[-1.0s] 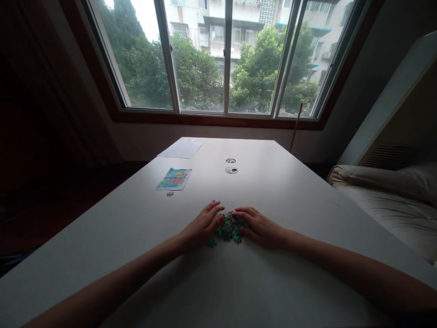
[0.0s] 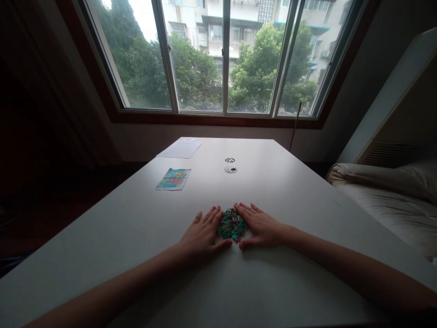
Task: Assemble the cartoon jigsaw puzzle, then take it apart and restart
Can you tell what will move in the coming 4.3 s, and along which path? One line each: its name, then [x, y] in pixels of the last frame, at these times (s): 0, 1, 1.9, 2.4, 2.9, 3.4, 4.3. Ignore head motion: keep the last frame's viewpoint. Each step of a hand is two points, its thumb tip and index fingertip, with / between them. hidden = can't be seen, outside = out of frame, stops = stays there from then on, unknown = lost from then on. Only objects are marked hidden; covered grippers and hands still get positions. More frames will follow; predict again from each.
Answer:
cartoon reference picture: [173, 179] [173, 178] [219, 184] [217, 181] [214, 182] stops
left hand: [231, 242]/[224, 212] [191, 188]/[186, 183] [209, 193]/[210, 191] [203, 191]/[205, 189] [201, 192]/[200, 192] [201, 192]/[201, 190] [228, 203]/[231, 205]

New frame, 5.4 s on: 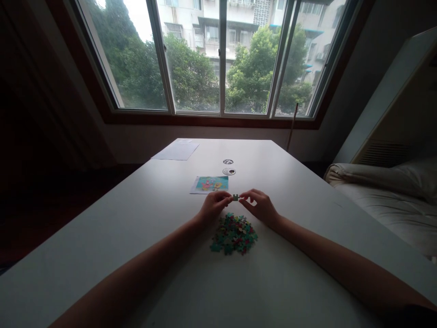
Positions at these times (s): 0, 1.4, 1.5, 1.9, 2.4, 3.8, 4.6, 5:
teal jigsaw piece: [235, 197] [247, 186] [247, 186] [239, 185] [233, 179] stops
left hand: [234, 198]/[232, 200] [230, 200]/[229, 204] [230, 200]/[229, 203] [229, 199]/[229, 204] [220, 200]/[221, 197] [231, 216]/[232, 216] [236, 206]/[236, 206] [235, 203]/[235, 202]
right hand: [241, 201]/[241, 198] [253, 188]/[252, 189] [253, 189]/[252, 189] [243, 185]/[243, 186] [236, 179]/[236, 179] [244, 209]/[242, 210] stops

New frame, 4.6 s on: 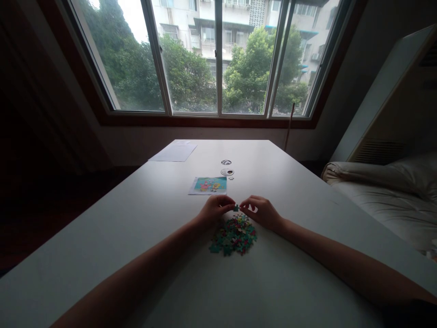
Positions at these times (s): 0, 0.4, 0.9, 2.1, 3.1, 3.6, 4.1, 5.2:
teal jigsaw piece: [236, 208] [237, 207] [246, 191] [233, 183] stops
teal jigsaw piece: hidden hidden hidden hidden [232, 204] [233, 206] [234, 206] [241, 186]
left hand: [235, 207]/[235, 206] [234, 204]/[234, 203] [233, 215]/[239, 212] [233, 212]/[235, 213] [231, 202]/[228, 209] [231, 204]/[229, 210] [232, 204]/[230, 211] [219, 216]/[224, 215]
right hand: [242, 209]/[241, 209] [244, 208]/[242, 208] [252, 193]/[251, 193] [235, 182]/[236, 182] [240, 205]/[238, 203] [239, 209]/[238, 206] [240, 208]/[239, 206] [246, 189]/[245, 189]

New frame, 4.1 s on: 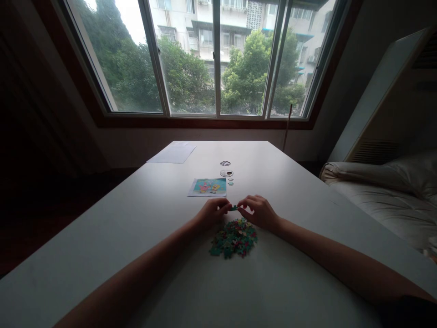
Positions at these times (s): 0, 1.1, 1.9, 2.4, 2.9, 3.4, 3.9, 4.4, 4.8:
teal jigsaw piece: [234, 208] [240, 188] [231, 186] stops
teal jigsaw piece: hidden hidden hidden [222, 221] [229, 198] [235, 202] [235, 203] [238, 202] [246, 189]
left hand: [231, 206]/[230, 212] [219, 218]/[223, 217] [218, 225]/[224, 223] [219, 225]/[219, 220] [230, 199]/[229, 199] [235, 203]/[233, 205] [237, 207]/[233, 208] [235, 211]/[235, 213] [227, 212]/[228, 213]
right hand: [240, 210]/[239, 208] [245, 190]/[245, 190] [235, 187]/[234, 187] [236, 186]/[235, 186] [246, 201]/[245, 201] [241, 205]/[242, 201] [241, 206]/[242, 205] [246, 203]/[245, 203] [254, 191]/[253, 191]

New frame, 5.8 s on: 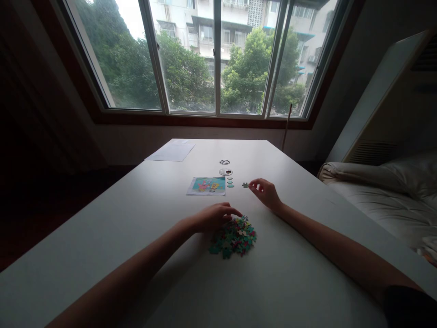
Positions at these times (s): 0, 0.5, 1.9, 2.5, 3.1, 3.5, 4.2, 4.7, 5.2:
teal jigsaw piece: [245, 185] [237, 179] stops
yellow-green jigsaw piece: hidden hidden hidden [238, 211] [246, 196] [236, 199] [230, 198] stops
left hand: [231, 218]/[241, 218] [231, 218]/[237, 220] [232, 219]/[234, 221] [235, 209]/[236, 208] [227, 205]/[230, 205] [222, 210]/[224, 212] [218, 217]/[223, 219] [224, 219]/[227, 221] [232, 220]/[232, 223]
right hand: [251, 186]/[250, 187] [240, 179]/[240, 179] [248, 203]/[246, 203] [244, 215]/[242, 213] [253, 199]/[251, 199] [242, 199]/[241, 199] [234, 198]/[233, 197] [247, 220]/[243, 216] [243, 220]/[239, 220]

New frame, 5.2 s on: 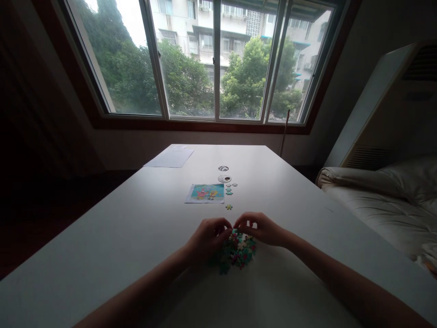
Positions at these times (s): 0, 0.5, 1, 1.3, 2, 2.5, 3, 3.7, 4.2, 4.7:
green patterned jigsaw piece: [233, 231] [230, 222] [234, 219] [249, 198] [240, 205] [237, 207] stops
left hand: [230, 230]/[230, 233] [229, 221]/[227, 227] [228, 221]/[226, 228] [227, 224]/[224, 229] [227, 224]/[225, 229] [227, 224]/[225, 228] [226, 224]/[225, 229] [231, 231]/[230, 234] [228, 223]/[226, 227] [227, 222]/[226, 226]
right hand: [241, 230]/[237, 230] [239, 222]/[238, 221] [242, 219]/[240, 219] [256, 201]/[254, 200] [245, 204]/[244, 204] [242, 206]/[242, 206] [242, 210]/[241, 209] [235, 226]/[232, 221] [234, 225]/[232, 223] [234, 234]/[228, 224]

